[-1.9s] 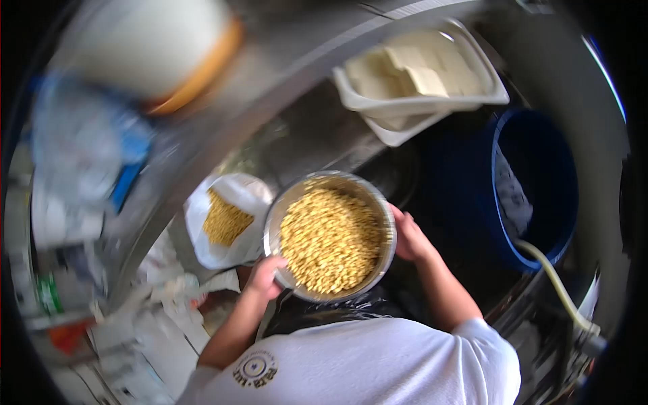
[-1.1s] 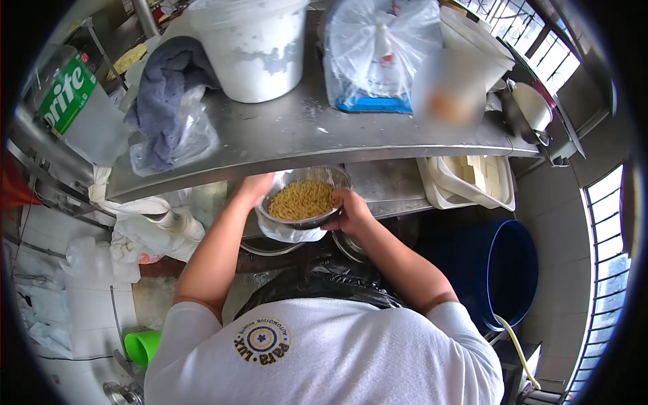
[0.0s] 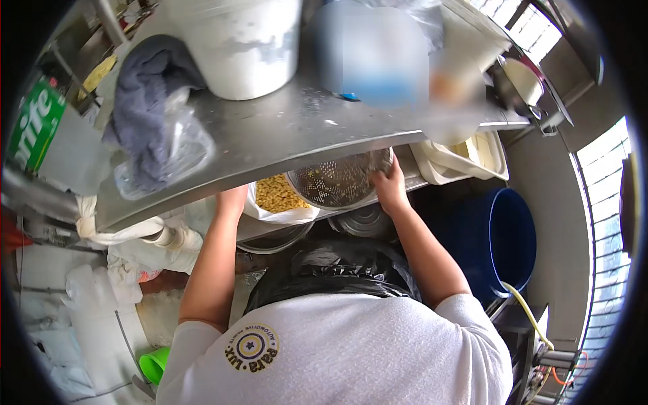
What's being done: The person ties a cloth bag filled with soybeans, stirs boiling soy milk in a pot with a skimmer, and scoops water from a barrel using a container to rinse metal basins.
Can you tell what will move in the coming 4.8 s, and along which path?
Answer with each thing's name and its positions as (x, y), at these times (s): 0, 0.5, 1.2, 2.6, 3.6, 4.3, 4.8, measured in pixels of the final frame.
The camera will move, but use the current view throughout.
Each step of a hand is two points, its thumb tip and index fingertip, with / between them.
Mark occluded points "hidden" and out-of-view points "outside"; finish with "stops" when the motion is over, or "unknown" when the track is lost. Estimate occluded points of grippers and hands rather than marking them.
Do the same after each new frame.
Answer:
round metal colander: (339, 177) (402, 246) hidden hidden hidden hidden hidden
white bag of soybeans: (277, 200) (284, 191) (313, 191) (307, 189) (329, 189) (317, 204) (313, 196)
left hand: (242, 159)/(236, 147) (313, 164)/(303, 155) (359, 160)/(358, 156) (329, 172)/(345, 176) (323, 183)/(331, 188) (310, 191)/(316, 181) (299, 190)/(307, 176)
right hand: (374, 170)/(379, 150) (417, 257)/(421, 251) (305, 188)/(323, 153) (311, 188)/(318, 168) (297, 201)/(294, 181) (322, 190)/(326, 184) (311, 170)/(306, 165)

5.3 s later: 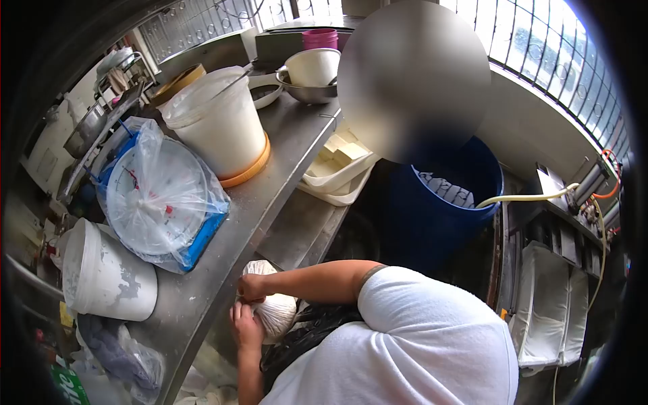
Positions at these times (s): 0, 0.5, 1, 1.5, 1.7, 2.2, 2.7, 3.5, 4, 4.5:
white bag of soybeans: (269, 303) (268, 312) (266, 321) (266, 315) (268, 311) (266, 312) (268, 311) (262, 318) (264, 313) (257, 316)
left hand: (254, 312)/(250, 304) (248, 309)/(243, 307) (246, 314)/(246, 315) (246, 309)/(242, 306) (244, 304)/(242, 304) (252, 308)/(250, 313) (252, 309)/(250, 309) (227, 315)/(233, 323) (256, 318)/(247, 316) (249, 313)/(250, 315)
right hand: (252, 301)/(245, 298) (249, 309)/(249, 308) (248, 308)/(235, 303) (246, 306)/(238, 304) (248, 305)/(240, 303) (251, 308)/(245, 297) (251, 306)/(245, 302) (261, 314)/(250, 309) (258, 312)/(250, 310) (278, 327)/(247, 313)

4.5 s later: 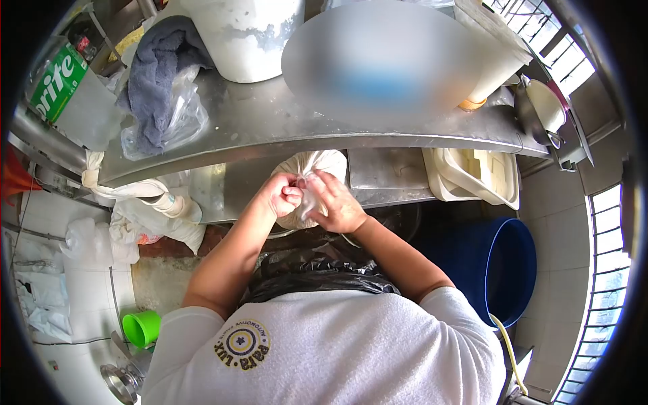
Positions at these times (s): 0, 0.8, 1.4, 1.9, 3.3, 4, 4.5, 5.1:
white bag of soybeans: (307, 188) (304, 189) (304, 194) (304, 195) (309, 196) (193, 268) (114, 276) (60, 254)
left hand: (298, 178)/(300, 180) (302, 177)/(303, 182) (288, 185)/(294, 177) (290, 180)/(290, 177) (304, 185)/(300, 183) (166, 299)/(167, 300) (133, 349)/(138, 354) (107, 348)/(112, 351)
right hand: (312, 214)/(310, 178) (329, 184)/(323, 186) (297, 173)/(293, 167) (296, 179)/(294, 162) (303, 182)/(299, 175) (190, 250)/(202, 247) (104, 265)/(110, 259) (54, 248)/(55, 243)

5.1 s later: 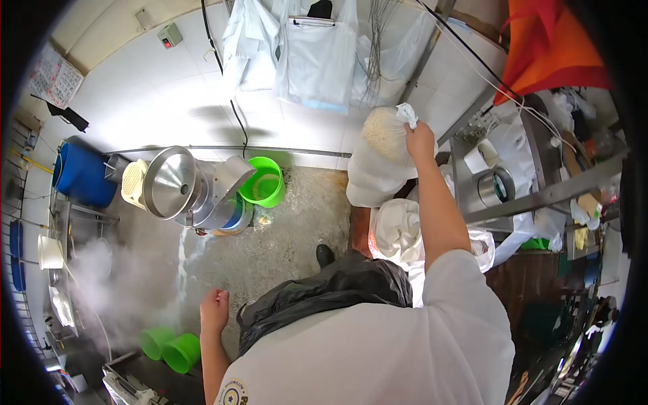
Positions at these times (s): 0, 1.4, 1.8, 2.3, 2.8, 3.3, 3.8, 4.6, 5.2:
left hand: (227, 293)/(224, 296) (170, 361)/(177, 363) (136, 336)/(141, 337) (122, 341)/(127, 343) (118, 368)/(123, 373) (94, 347)/(97, 348) (83, 350)/(86, 352) (118, 375)/(121, 378) (121, 375)/(123, 375)
right hand: (404, 125)/(411, 126) (144, 270)/(145, 267) (149, 252)/(152, 247) (109, 269)/(112, 266) (90, 306)/(92, 303) (78, 306)/(80, 304) (70, 334)/(70, 334) (81, 340)/(82, 341) (81, 341)/(82, 341)

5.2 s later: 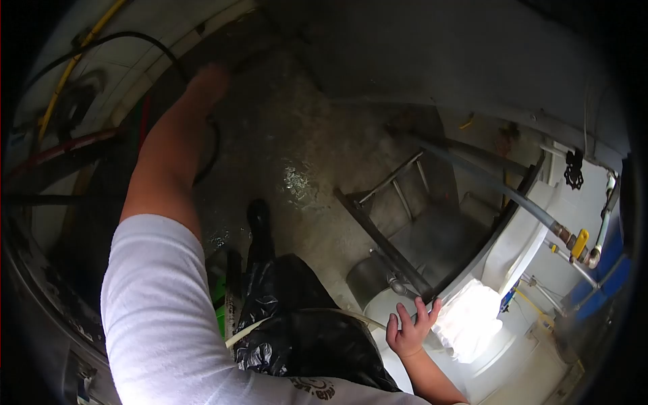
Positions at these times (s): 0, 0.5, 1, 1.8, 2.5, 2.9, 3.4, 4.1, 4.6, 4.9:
long-handled metal skimmer: (374, 307) (374, 307) (374, 307) (374, 307) (374, 307) (374, 307) (374, 307) (374, 307) (366, 313) (352, 300)
left hand: (220, 84)/(220, 76) (296, 226)/(289, 225) outside outside outside outside outside outside outside outside
right hand: (397, 319)/(400, 309) (401, 330)/(410, 320) outside outside outside outside outside (345, 401)/(345, 400) (356, 365)/(359, 360) (352, 336)/(354, 332)

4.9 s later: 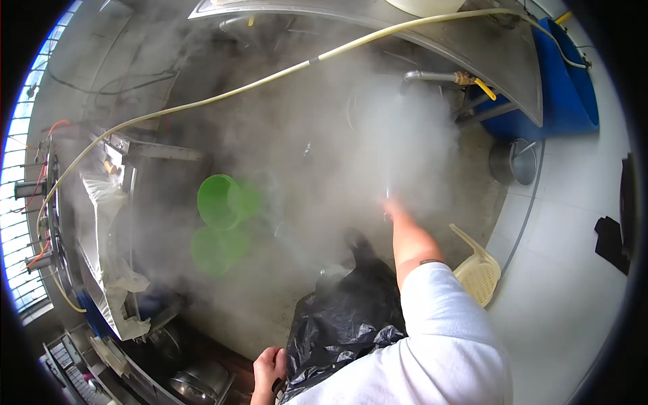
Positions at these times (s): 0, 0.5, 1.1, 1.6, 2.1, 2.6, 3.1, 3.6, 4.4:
long-handled metal skimmer: (390, 174) (418, 166) (408, 169) (399, 172) (402, 164) (395, 162) (408, 157) (417, 154) (411, 151)
left hand: (283, 351)/(281, 352) (250, 368)/(249, 365) (232, 392)/(233, 387) (239, 399)/(240, 394) (235, 402)/(237, 396) (235, 403)/(236, 397) (236, 403)/(238, 397) (241, 404)/(243, 398) (247, 400)/(249, 395)
right hand: (380, 194)/(389, 194) (416, 225)/(418, 226) (420, 221)/(425, 216) (409, 236)/(419, 228) (413, 240)/(421, 239) (413, 242)/(421, 239) (420, 231)/(427, 228) (419, 230)/(424, 227) (417, 233)/(422, 229)

